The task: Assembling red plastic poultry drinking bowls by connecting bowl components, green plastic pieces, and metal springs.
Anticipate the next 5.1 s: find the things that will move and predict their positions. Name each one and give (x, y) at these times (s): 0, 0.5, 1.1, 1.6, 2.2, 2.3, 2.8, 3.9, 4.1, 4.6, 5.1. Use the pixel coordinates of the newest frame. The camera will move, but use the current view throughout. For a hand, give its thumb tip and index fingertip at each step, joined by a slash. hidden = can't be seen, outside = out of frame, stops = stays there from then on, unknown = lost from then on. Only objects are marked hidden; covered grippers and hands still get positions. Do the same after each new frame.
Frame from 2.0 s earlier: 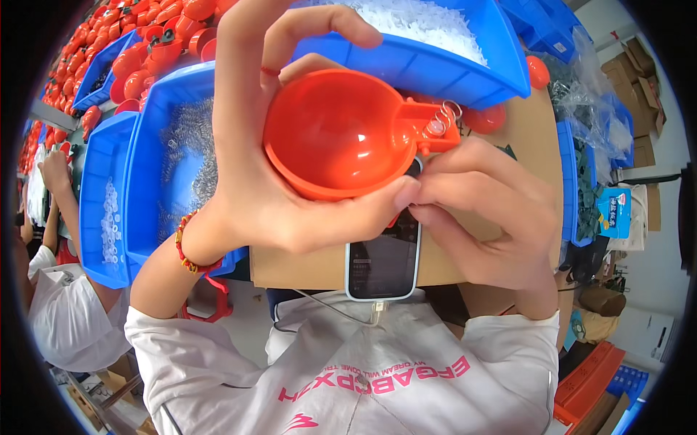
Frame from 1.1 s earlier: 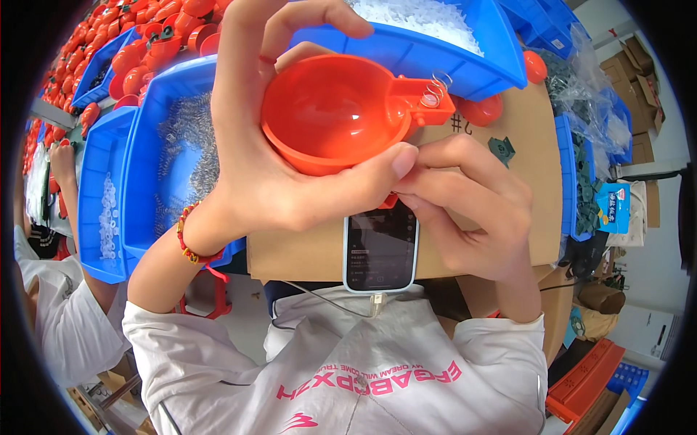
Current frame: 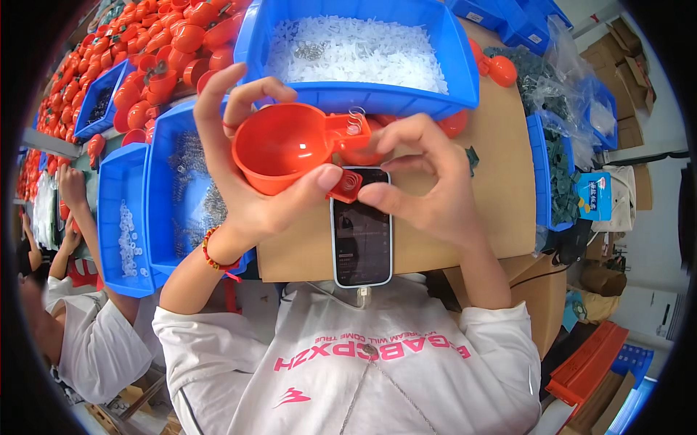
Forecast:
stack of red bowls with springs: (283, 147) (311, 157) (286, 126) (273, 129) (269, 128) (269, 129) (270, 129) (282, 132) (279, 135) (292, 146) (308, 160)
handful of green plastic pieces: hidden hidden hidden hidden hidden (555, 167) (555, 165) (583, 155) (560, 156) (457, 166) (452, 162)
left hand: (336, 172)/(235, 62) (352, 198)/(297, 61) (328, 152)/(257, 46) (307, 155)/(233, 49) (304, 154)/(242, 48) (304, 152)/(245, 48) (314, 159)/(259, 47) (328, 164)/(284, 59) (325, 166)/(280, 61) (338, 185)/(291, 74) (349, 203)/(314, 92)
right hand: (356, 189)/(375, 148) (406, 177)/(426, 148) (451, 183)/(461, 167) (546, 179)/(567, 169) (544, 162)/(554, 156) (543, 161)/(554, 160) (544, 162)/(555, 156) (569, 150)/(577, 146) (540, 157)/(548, 144) (462, 157)/(474, 128) (431, 209)/(442, 196)

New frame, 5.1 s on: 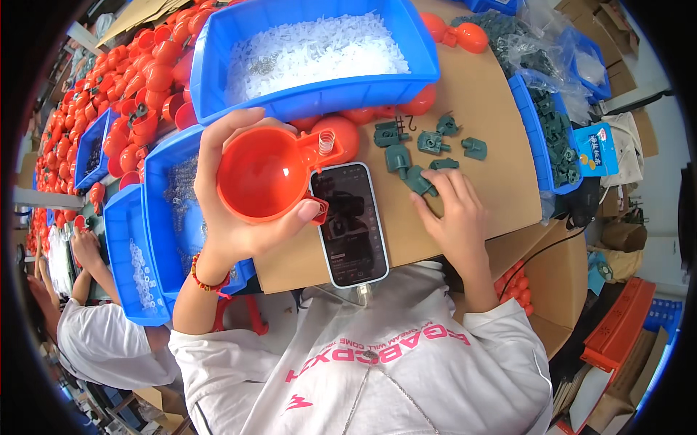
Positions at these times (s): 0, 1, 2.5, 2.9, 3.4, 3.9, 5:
stack of red bowls with springs: (265, 174) (292, 175) (250, 169) (250, 158) (261, 158) (258, 156) (302, 190)
green plastic clip: (419, 182) hidden (319, 225) (311, 226) (311, 226) (311, 201) hidden
green plastic clip: (397, 159) (397, 159) (397, 159) (397, 159) (397, 159) (399, 158) (380, 176)
left hand: (316, 206)/(256, 108) (345, 213)/(253, 95) (305, 181)/(213, 91) (291, 160)/(224, 92) (296, 151)/(242, 94) (309, 165)/(231, 86) (339, 224)/(312, 132)
right hand: (422, 195)/(430, 179) (362, 236)/(364, 199) (310, 232)/(304, 198) (313, 228)/(296, 203) (311, 223)/(298, 197) (388, 170)/(409, 152) (371, 202)/(364, 155)

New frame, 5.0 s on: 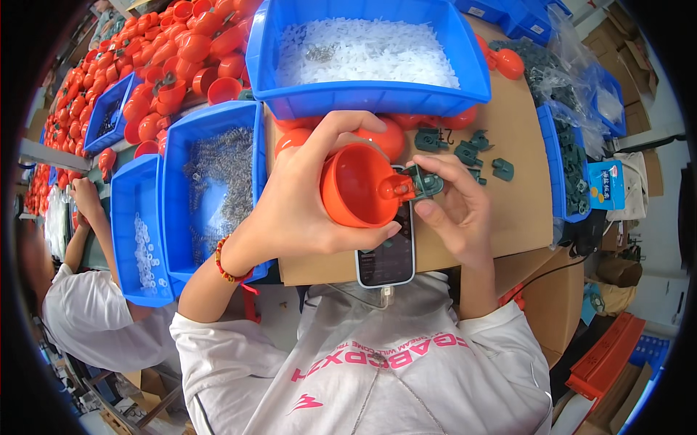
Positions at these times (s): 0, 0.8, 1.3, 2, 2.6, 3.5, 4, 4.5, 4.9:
stack of red bowls with springs: (359, 185) (347, 174) (336, 166) (186, 36) hidden hidden hidden hidden hidden
blue bin of white parts: (367, 57) (367, 57) (367, 57) (367, 57) (367, 57) (386, 22) outside outside outside
green plastic clip: hidden (377, 232) (370, 225) (231, 52) hidden hidden hidden hidden hidden
green plastic clip: (426, 183) (410, 183) (406, 186) outside hidden hidden hidden hidden hidden
red plastic bowl: hidden hidden hidden hidden hidden hidden (295, 75) (258, 127) (256, 159)
red plastic bowl: hidden hidden hidden hidden hidden hidden (348, 39) (325, 73) (333, 94)
left hand: (388, 224)/(381, 129) (380, 219)/(364, 128) (373, 199)/(355, 136) (182, 6)/(172, 5) (243, 83)/(215, 55) (257, 77)/(249, 52) (359, 29)/(349, 19) (340, 71)/(336, 56) (353, 95)/(349, 68)
right hand: (414, 206)/(416, 160) (389, 205)/(386, 160) (378, 199)/(370, 164) (500, 171)/(498, 157) (490, 169)/(486, 157) (494, 26)/(493, 25) (540, 7)/(545, 11) (540, 10)/(539, 13) outside

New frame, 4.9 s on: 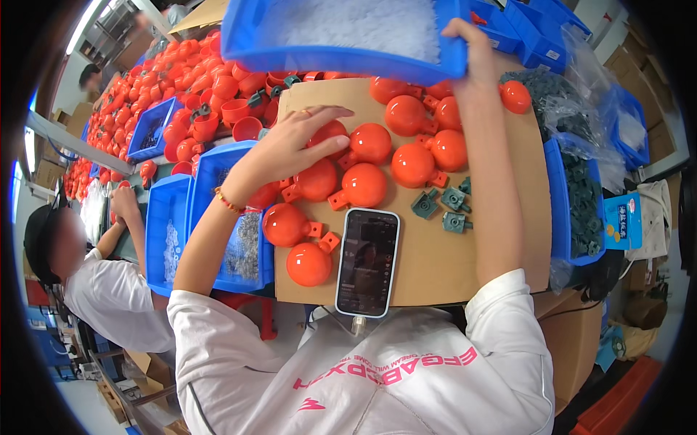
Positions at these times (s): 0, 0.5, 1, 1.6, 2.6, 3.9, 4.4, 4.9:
blue bin of white parts: (346, 27) (308, 70) (304, 85) (325, 90) (328, 94) (326, 95) (334, 95) (344, 106)
red plastic bowl: (262, 192) (257, 188) (255, 212) (257, 211) (261, 206) (267, 201) (261, 210) (259, 217)
red plastic bowl: (329, 139) (294, 161) stops
left hand: (341, 142)/(342, 115) (257, 201)/(249, 169) (237, 215)/(216, 182) (264, 231)/(244, 195) (267, 217)/(252, 182) (278, 205)/(265, 175) (275, 214)/(265, 187) (274, 220)/(261, 194)
right hand: (444, 29)/(445, 25) (377, 60)/(379, 54) (372, 70)/(372, 68) (399, 83)/(405, 83) (459, 108)/(453, 97) (363, 121)/(354, 98) (393, 117)/(381, 105) (414, 195)/(412, 179)

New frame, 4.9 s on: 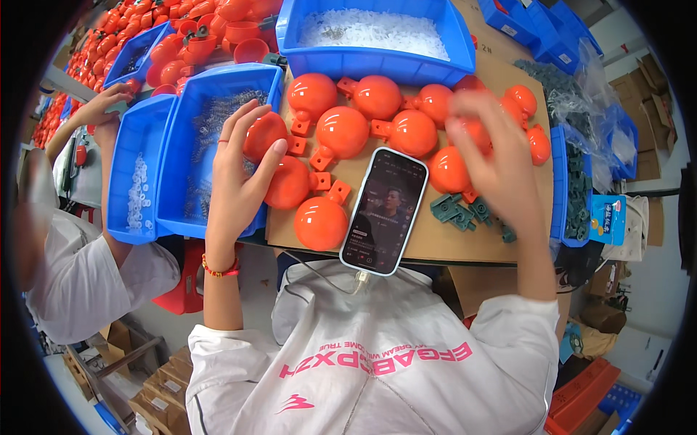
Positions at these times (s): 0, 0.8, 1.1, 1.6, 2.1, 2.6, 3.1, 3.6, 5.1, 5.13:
red plastic bowl: (321, 223) (311, 226) (260, 190) (278, 185) (277, 193) (275, 191) (280, 191) (259, 175) (325, 66) (331, 70)
red plastic bowl: (285, 183) (285, 183) (285, 183) hidden hidden hidden hidden (293, 182) (328, 64) (334, 68)
red plastic bowl: (265, 137) (273, 119) stops
left hand: (282, 143)/(271, 111) (318, 262)/(327, 218) (296, 238)/(263, 177) (299, 208)/(299, 162) (301, 211)/(293, 163) (301, 210)/(297, 164) (304, 211)/(301, 165) (300, 211)/(278, 115) (270, 32)/(330, 27) (275, 36)/(331, 30)
right hand: (455, 136)/(455, 120) (396, 284)/(379, 285) (398, 288)/(390, 288) (356, 226)/(353, 215) (351, 226)/(350, 214) (354, 221)/(353, 207) (355, 221)/(356, 206) (395, 322)/(385, 313) (359, 86)/(373, 97) (359, 86)/(372, 98)

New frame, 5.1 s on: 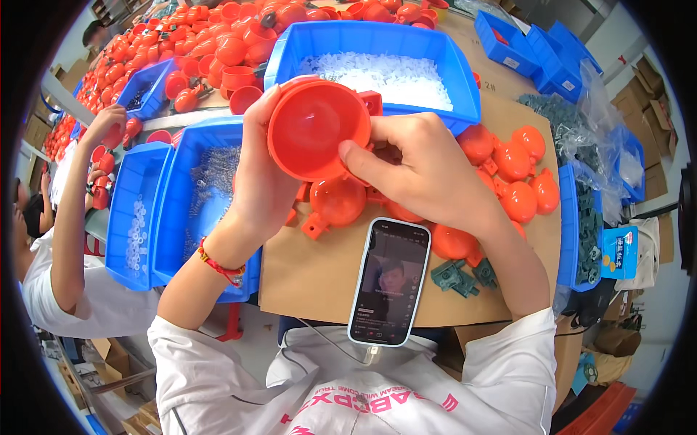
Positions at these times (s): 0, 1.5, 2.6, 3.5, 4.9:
red plastic bowl: (319, 129) (348, 170) (348, 171) (361, 226) (344, 197)
red plastic bowl: (319, 129) (354, 168) (353, 168) (368, 226) (344, 197)
left hand: (253, 95)/(316, 84) (377, 231)/(365, 120) (362, 216)/(346, 118) (347, 326)/(394, 197) (377, 261)/(351, 138)
right hand: (347, 150)/(364, 160) (409, 90)/(409, 87) (411, 66)/(411, 62) (394, 173)/(379, 169) (445, 187)/(438, 170)

